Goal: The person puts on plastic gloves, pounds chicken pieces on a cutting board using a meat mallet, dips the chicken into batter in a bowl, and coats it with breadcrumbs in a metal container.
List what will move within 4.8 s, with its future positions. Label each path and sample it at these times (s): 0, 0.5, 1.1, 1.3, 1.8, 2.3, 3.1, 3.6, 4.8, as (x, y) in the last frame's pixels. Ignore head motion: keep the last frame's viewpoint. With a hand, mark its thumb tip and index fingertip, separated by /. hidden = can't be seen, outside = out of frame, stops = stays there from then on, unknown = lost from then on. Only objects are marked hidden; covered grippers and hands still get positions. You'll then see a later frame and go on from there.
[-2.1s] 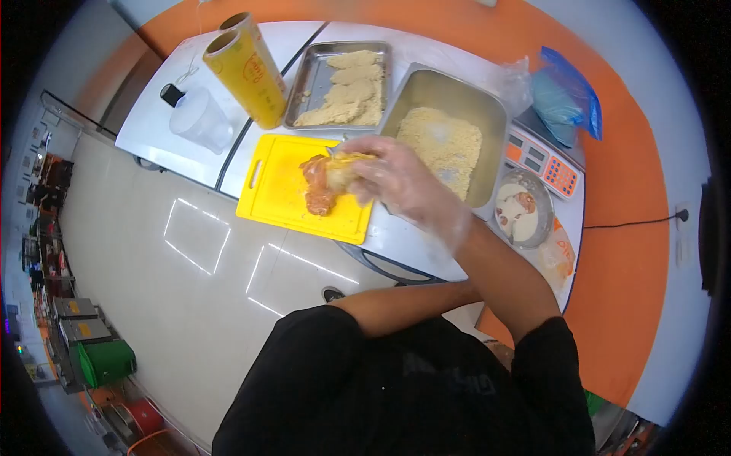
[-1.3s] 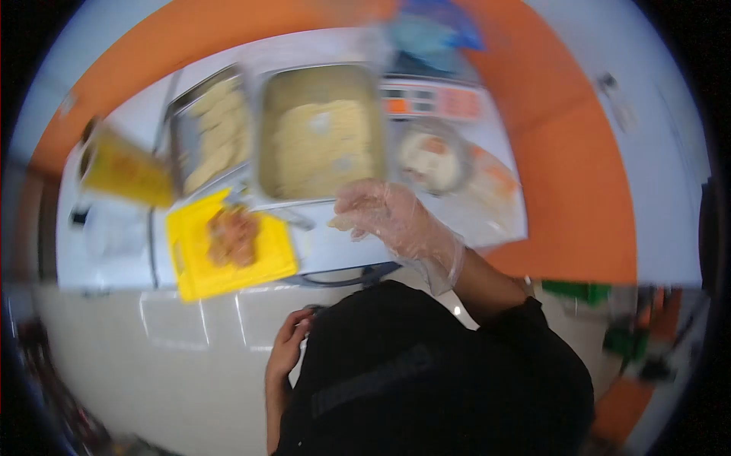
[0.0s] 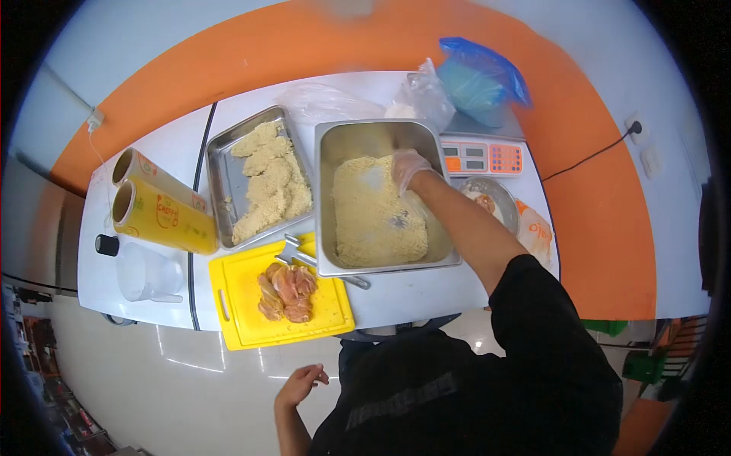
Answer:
left hand: (320, 366)/(326, 380) (301, 393)/(303, 399) (296, 402)/(298, 406) (294, 400)/(298, 403) (299, 394)/(299, 394) (317, 389)/(318, 392) (357, 400)/(360, 404) (360, 401)/(362, 404) (357, 396)/(358, 399)
right hand: (398, 171)/(398, 165) (378, 160)/(373, 147) (341, 190)/(342, 179) (340, 195)/(341, 185) (368, 168)/(368, 167) (383, 146)/(386, 163) (397, 178)/(398, 200) (397, 173)/(391, 185) (407, 171)/(407, 190)

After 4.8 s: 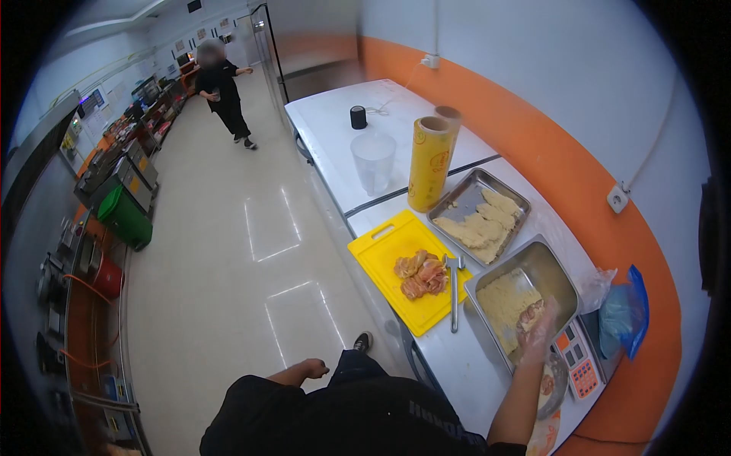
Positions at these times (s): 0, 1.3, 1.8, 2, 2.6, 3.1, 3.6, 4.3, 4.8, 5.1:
clear plastic bag with orange print: (546, 433) (546, 433) (546, 433) (546, 433) (546, 433) (546, 433) (536, 444) (543, 446) stops
left hand: (327, 372)/(322, 375) (333, 372)/(326, 375) (334, 367)/(328, 370) (337, 368)/(330, 371) (361, 367)/(355, 369) (495, 429)/(500, 419) (508, 434)/(502, 434) (516, 437)/(513, 439) (517, 433)/(513, 436) (526, 433)/(521, 438)
right hand: (553, 299)/(542, 308) (550, 300)/(542, 306) (548, 301)/(541, 308) (551, 301)/(544, 308) (578, 339)/(568, 341) outside outside/(550, 453) (551, 454)/(554, 451) outside/(553, 455) outside

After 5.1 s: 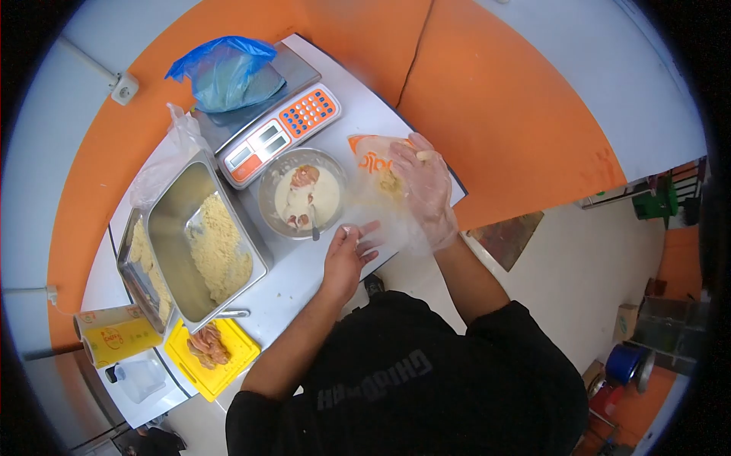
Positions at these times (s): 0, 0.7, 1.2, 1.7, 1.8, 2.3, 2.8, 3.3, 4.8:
clear plastic bag with orange print: (382, 192) (380, 195) (385, 165) stops
left hand: (353, 227)/(360, 233) (345, 234)/(350, 230) (334, 257)/(332, 248) (329, 272)/(330, 266) (331, 272)/(331, 267) (357, 249)/(355, 235) (380, 205)/(382, 178) (402, 217)/(405, 185) (263, 411)/(262, 408)
right hand: (429, 156)/(410, 143) (390, 168)/(384, 168) (390, 176)/(388, 164) (388, 185)/(386, 169) (390, 185)/(388, 170) (414, 160)/(396, 160) (423, 161)/(379, 167) (423, 173)/(377, 169) (189, 232)/(203, 226)

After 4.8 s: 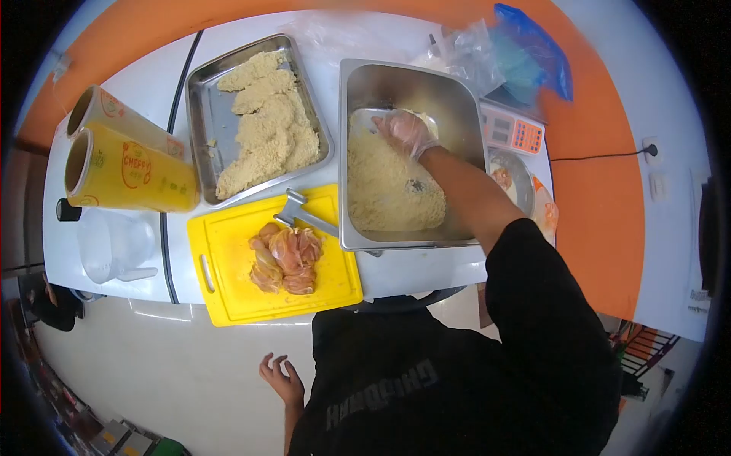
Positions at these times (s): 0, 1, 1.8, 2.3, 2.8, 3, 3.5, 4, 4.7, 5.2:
left hand: (286, 364)/(286, 359) (279, 374)/(276, 371) (285, 347)/(282, 343) (462, 309)/(462, 303) (520, 265)/(517, 250) (525, 262)/(522, 249) (535, 265)/(534, 250) (540, 266)/(541, 250) (538, 270)/(536, 253) (500, 308)/(497, 296)
right hand: (376, 123)/(386, 131) (367, 192)/(376, 192) (416, 123)/(420, 141) (573, 208)/(566, 213) (560, 221)/(559, 223) (558, 224)/(559, 221) (581, 226)/(576, 219) (576, 228)/(565, 220) (581, 235)/(567, 219) (596, 223)/(593, 219)

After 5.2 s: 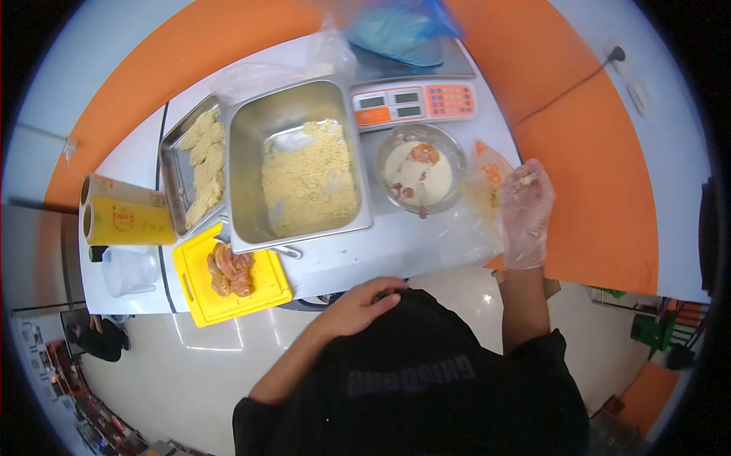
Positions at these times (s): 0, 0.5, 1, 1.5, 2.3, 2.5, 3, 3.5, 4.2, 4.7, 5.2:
left hand: (396, 298)/(403, 286) (288, 353)/(291, 351) (277, 371)/(280, 372) (268, 373)/(270, 374) (262, 365)/(266, 365) (261, 364)/(265, 365) (257, 355)/(261, 355) (255, 343)/(259, 342) (330, 321)/(338, 319) (445, 244)/(444, 228) (466, 242)/(466, 220)
right hand: (535, 167)/(528, 162) (314, 195)/(317, 186) (330, 193)/(324, 178) (287, 217)/(284, 206) (286, 152)/(298, 155) (295, 149)/(300, 149) (276, 190)/(283, 182) (251, 158)/(252, 155) (455, 158)/(460, 150) (491, 185)/(493, 180) (516, 180)/(509, 179)

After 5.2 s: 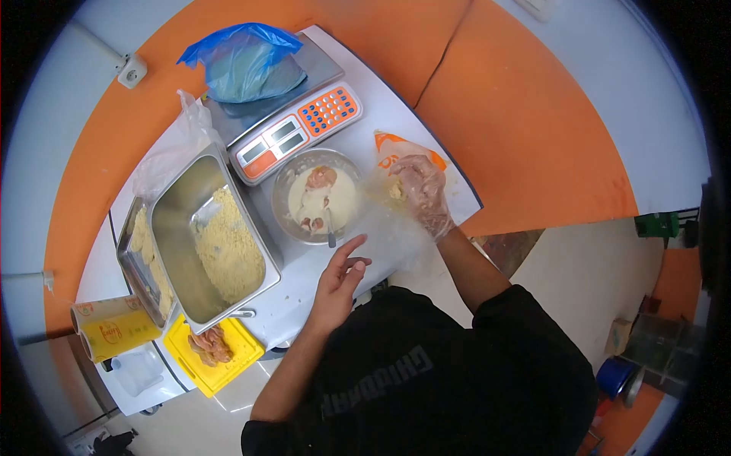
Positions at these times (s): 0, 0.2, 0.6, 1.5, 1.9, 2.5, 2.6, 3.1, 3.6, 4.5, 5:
clear plastic bag with orange print: (395, 199) (395, 199) (395, 199) (395, 199) (395, 199) (395, 199) (395, 199) (395, 199) (395, 199) (408, 175) (411, 175)
left hand: (365, 264)/(363, 238) (370, 266)/(368, 235) (375, 262)/(371, 229) (360, 282)/(352, 258) (423, 263)/(407, 236) (410, 185)/(404, 179) (406, 182)/(398, 178) (396, 190)/(398, 173) (415, 200)/(418, 190) (412, 220)/(408, 197) (422, 233)/(412, 206)
right hand: (406, 171)/(399, 171) (412, 168)/(403, 169) (415, 169)/(396, 166) (412, 171)/(406, 172) (415, 165)/(414, 156) (411, 169)/(408, 156) (407, 183)/(404, 163) (437, 206)/(427, 188) (449, 191)/(419, 182) (421, 205)/(417, 199) (437, 226)/(431, 196)

